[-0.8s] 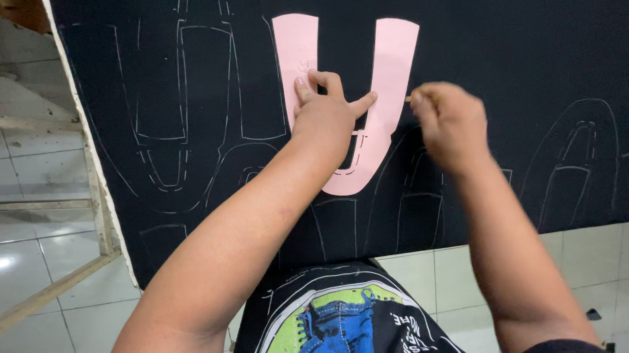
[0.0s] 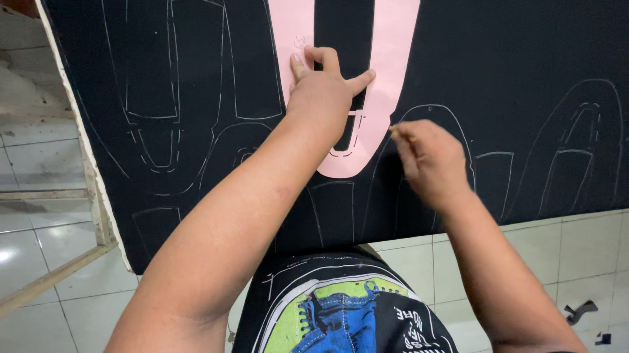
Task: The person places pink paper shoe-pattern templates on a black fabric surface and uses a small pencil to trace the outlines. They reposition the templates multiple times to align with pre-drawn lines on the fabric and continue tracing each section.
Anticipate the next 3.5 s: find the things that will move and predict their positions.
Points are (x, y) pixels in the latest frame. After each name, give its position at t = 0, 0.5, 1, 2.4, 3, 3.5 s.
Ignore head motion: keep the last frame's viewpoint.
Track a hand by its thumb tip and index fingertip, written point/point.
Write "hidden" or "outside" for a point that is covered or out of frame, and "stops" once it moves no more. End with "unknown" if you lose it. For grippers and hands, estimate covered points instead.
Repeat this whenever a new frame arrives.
small pencil: (393, 128) (357, 178) hidden (372, 123) (347, 150) (368, 116)
left hand: (323, 117)/(372, 71) (313, 110)/(363, 57) (308, 138)/(317, 64) (327, 116)/(318, 65) (327, 132)/(315, 68) (326, 130)/(315, 69)
right hand: (394, 138)/(394, 133) (360, 186)/(360, 180) (334, 183)/(330, 177) (373, 122)/(369, 115) (352, 152)/(351, 147) (368, 129)/(369, 124)

